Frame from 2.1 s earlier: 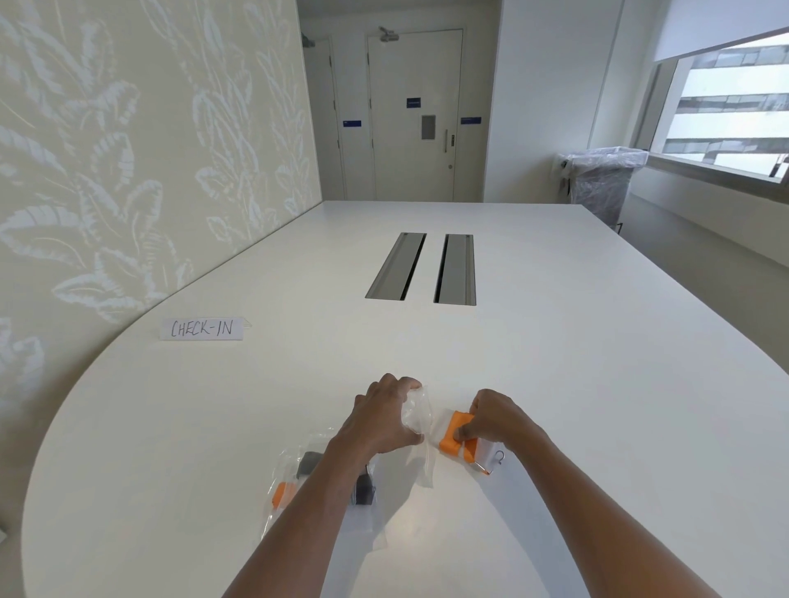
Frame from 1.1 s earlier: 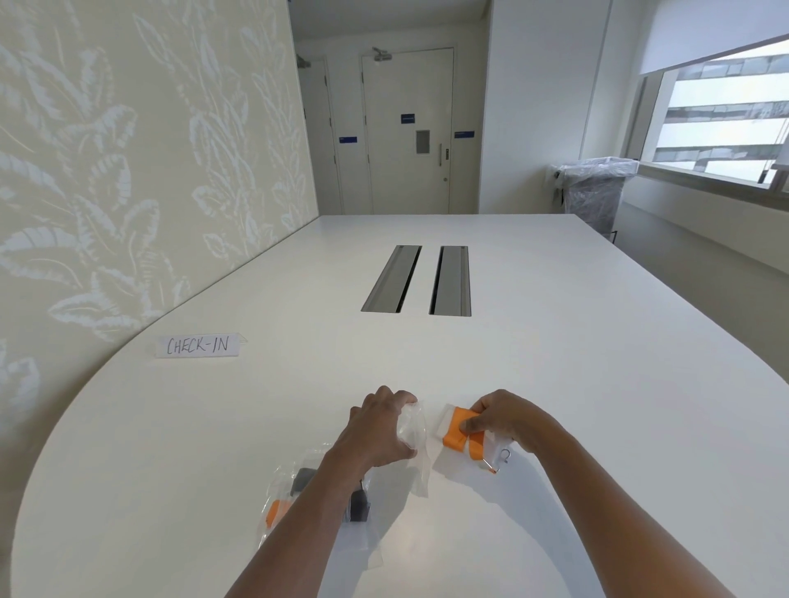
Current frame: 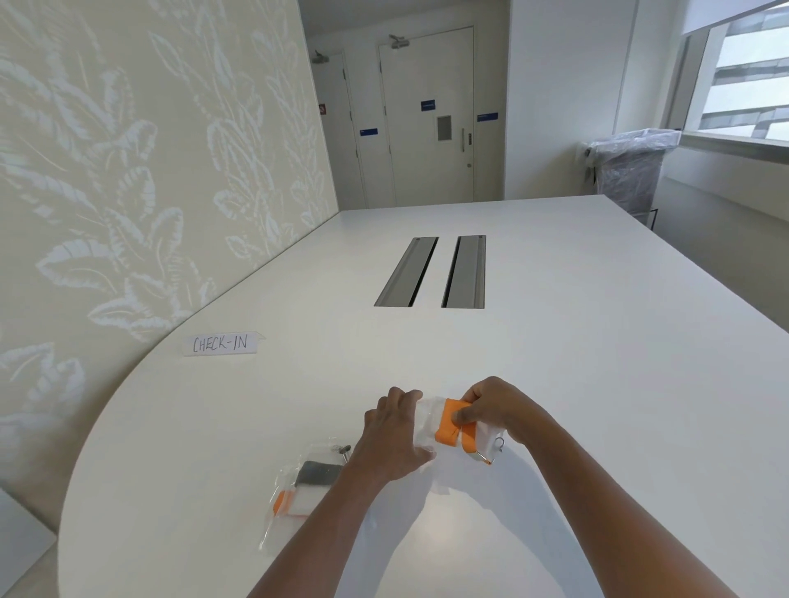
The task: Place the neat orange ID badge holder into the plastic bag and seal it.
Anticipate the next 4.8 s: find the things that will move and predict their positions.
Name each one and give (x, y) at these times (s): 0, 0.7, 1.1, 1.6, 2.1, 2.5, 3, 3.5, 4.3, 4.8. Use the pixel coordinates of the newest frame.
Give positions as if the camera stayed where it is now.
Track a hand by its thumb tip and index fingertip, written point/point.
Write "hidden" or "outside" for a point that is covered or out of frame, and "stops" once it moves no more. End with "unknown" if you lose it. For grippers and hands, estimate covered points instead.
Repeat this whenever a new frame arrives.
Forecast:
orange ID badge holder: (464, 428) (455, 438) (454, 441) (454, 443) (454, 423) (449, 428) (438, 424) (444, 426) (423, 408) (427, 432)
clear plastic zip bag: (427, 427) (429, 436) (434, 441) (438, 444) (444, 427) (444, 431) (437, 426) (444, 428) (422, 409) (426, 438)
left hand: (436, 448)/(420, 394) (443, 459)/(433, 407) (448, 460)/(437, 413) (455, 456)/(437, 418) (456, 442)/(437, 403) (453, 444)/(437, 412) (448, 431)/(428, 402) (453, 432)/(437, 401) (442, 415)/(405, 382) (425, 400)/(406, 388)
right hand: (454, 420)/(461, 410) (445, 423)/(449, 416) (443, 425)/(451, 418) (441, 420)/(452, 419) (458, 424)/(462, 415) (445, 428)/(447, 418) (448, 409)/(445, 423) (451, 427)/(442, 420) (438, 419)/(445, 422) (451, 398)/(454, 406)

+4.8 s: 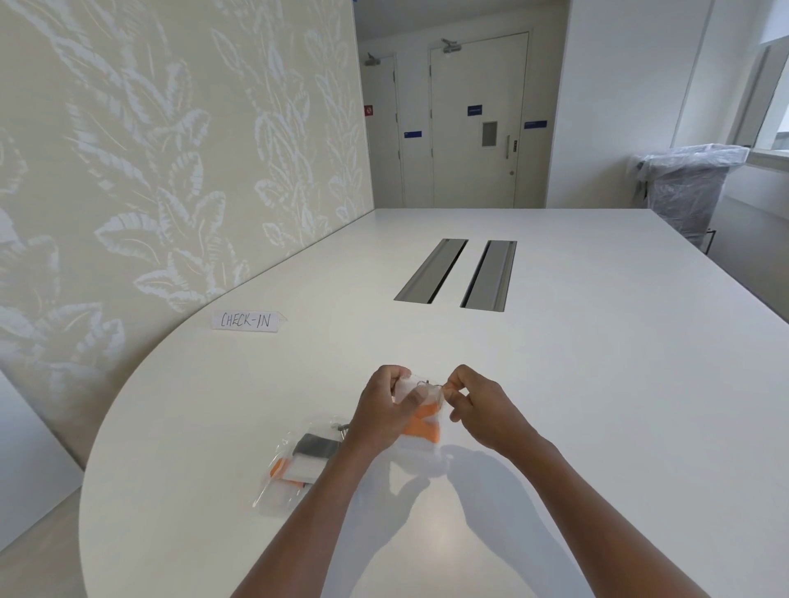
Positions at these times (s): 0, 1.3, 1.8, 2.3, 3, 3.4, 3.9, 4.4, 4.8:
orange ID badge holder: (424, 419) (431, 437) (431, 433) (437, 435) (434, 441) (446, 430) (438, 432) (438, 431) (434, 422)
clear plastic zip bag: (422, 425) (432, 436) (431, 436) (437, 437) (434, 440) (447, 430) (438, 430) (438, 425) (434, 417)
left hand: (425, 388)/(409, 375) (427, 391)/(422, 391) (432, 394)/(432, 395) (438, 392)/(434, 393) (437, 391)/(437, 395) (439, 398)/(436, 398) (453, 400)/(448, 396) (430, 402)/(430, 388) (425, 392)/(421, 375)
right hand: (451, 389)/(453, 397) (437, 403)/(439, 386) (446, 398)/(446, 397) (454, 394)/(447, 400) (452, 396)/(457, 404) (449, 388)/(457, 394) (450, 399)/(450, 395) (457, 400)/(458, 398) (450, 435)/(465, 424)

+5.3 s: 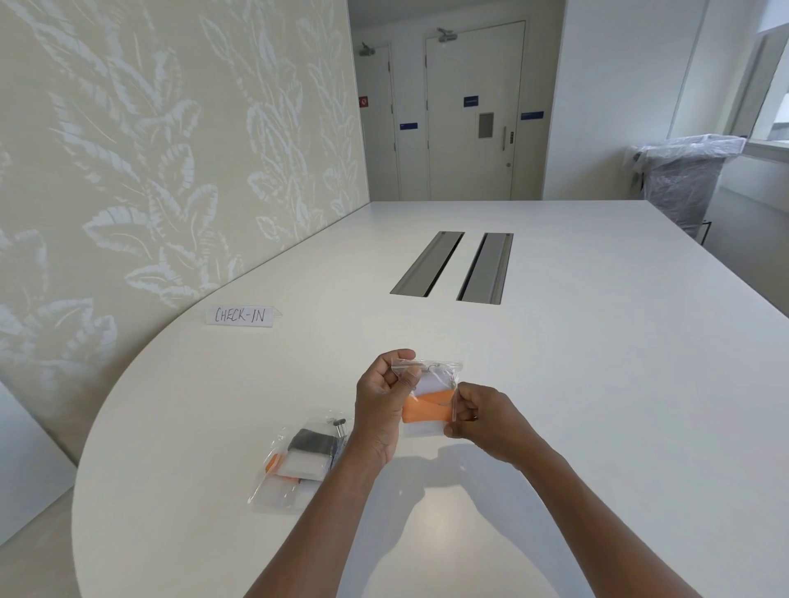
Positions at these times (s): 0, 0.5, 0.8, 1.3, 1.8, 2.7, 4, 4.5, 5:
orange ID badge holder: (428, 404) (426, 399) (422, 409) (431, 415) (443, 416) (436, 420) (431, 413) (436, 416) (442, 411)
clear plastic zip bag: (428, 398) (427, 394) (423, 402) (431, 409) (443, 410) (435, 414) (432, 407) (438, 410) (443, 405)
left hand: (419, 372)/(413, 358) (420, 365)/(418, 358) (416, 366)/(418, 365) (426, 369)/(430, 369) (439, 375)/(441, 372) (436, 376)/(436, 374) (407, 368)/(419, 369) (414, 371)/(418, 374) (418, 369)/(421, 378)
right hand: (451, 433)/(462, 422) (458, 427)/(464, 421) (443, 398)/(446, 388) (448, 374)/(450, 377) (454, 372)/(457, 370) (444, 377)/(445, 384) (458, 371)/(459, 378) (459, 369)/(461, 379) (464, 366)/(458, 375)

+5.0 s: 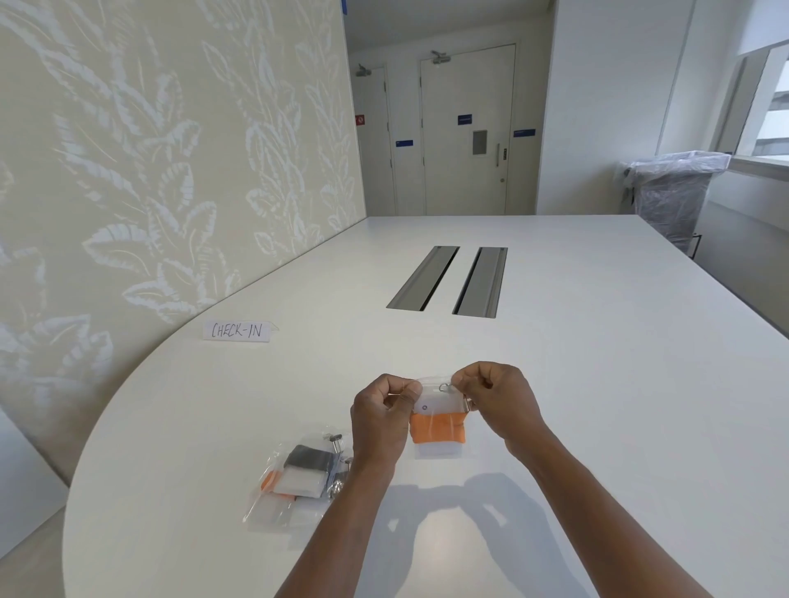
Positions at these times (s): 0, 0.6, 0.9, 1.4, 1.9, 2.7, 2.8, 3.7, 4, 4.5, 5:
orange ID badge holder: (438, 425) (436, 422) (436, 425) (350, 462) (365, 465) (381, 463) (383, 463) (384, 439) (430, 431) (391, 463) (347, 474)
clear plastic zip bag: (439, 419) (439, 416) (437, 419) (350, 458) (366, 462) (382, 459) (384, 459) (386, 433) (433, 426) (392, 459) (349, 470)
pile of bagged black and orange badge holders: (303, 476) (303, 476) (303, 476) (303, 476) (266, 470) (307, 475) (314, 473) (351, 491) (351, 491) (331, 494) (295, 479)
left hand: (414, 383)/(416, 392) (409, 376)/(414, 387) (410, 410)/(408, 409) (330, 439)/(330, 444) (297, 452)/(284, 447) (330, 459)/(326, 442) (339, 455)/(330, 449) (375, 443)/(366, 417) (373, 442)/(371, 414) (345, 462)/(329, 441) (299, 463)/(277, 448)
right hand: (459, 380)/(453, 389) (458, 377)/(457, 388) (455, 381)/(454, 399) (366, 449)/(382, 427) (379, 453)/(392, 429) (396, 452)/(416, 434) (398, 452)/(419, 432) (399, 422)/(401, 427) (441, 417)/(440, 427) (401, 448)/(398, 470) (371, 459)/(369, 486)

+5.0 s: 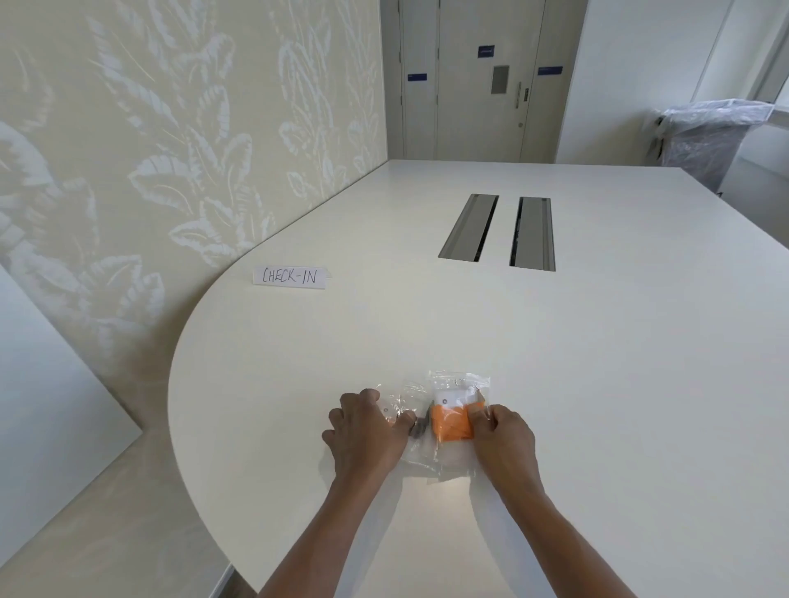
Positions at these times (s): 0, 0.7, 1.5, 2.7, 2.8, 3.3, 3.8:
orange ID badge holder: (455, 419) (480, 422) (445, 418) (272, 299) stops
clear plastic zip bag: (456, 415) (480, 420) (445, 416) (272, 298) stops
pile of bagged black and orange badge holders: (411, 423) (421, 432) (403, 415) (237, 295) stops
left hand: (406, 408)/(376, 394) (411, 416)/(378, 418) (423, 429)/(394, 391) (253, 305)/(248, 291) (253, 303)/(247, 287) (252, 297)/(252, 287) (249, 298)/(240, 282)
right hand: (478, 406)/(480, 431) (507, 423)/(506, 431) (427, 427)/(461, 387) (256, 302)/(288, 281) (256, 300)/(288, 280) (265, 303)/(293, 287) (269, 300)/(291, 285)

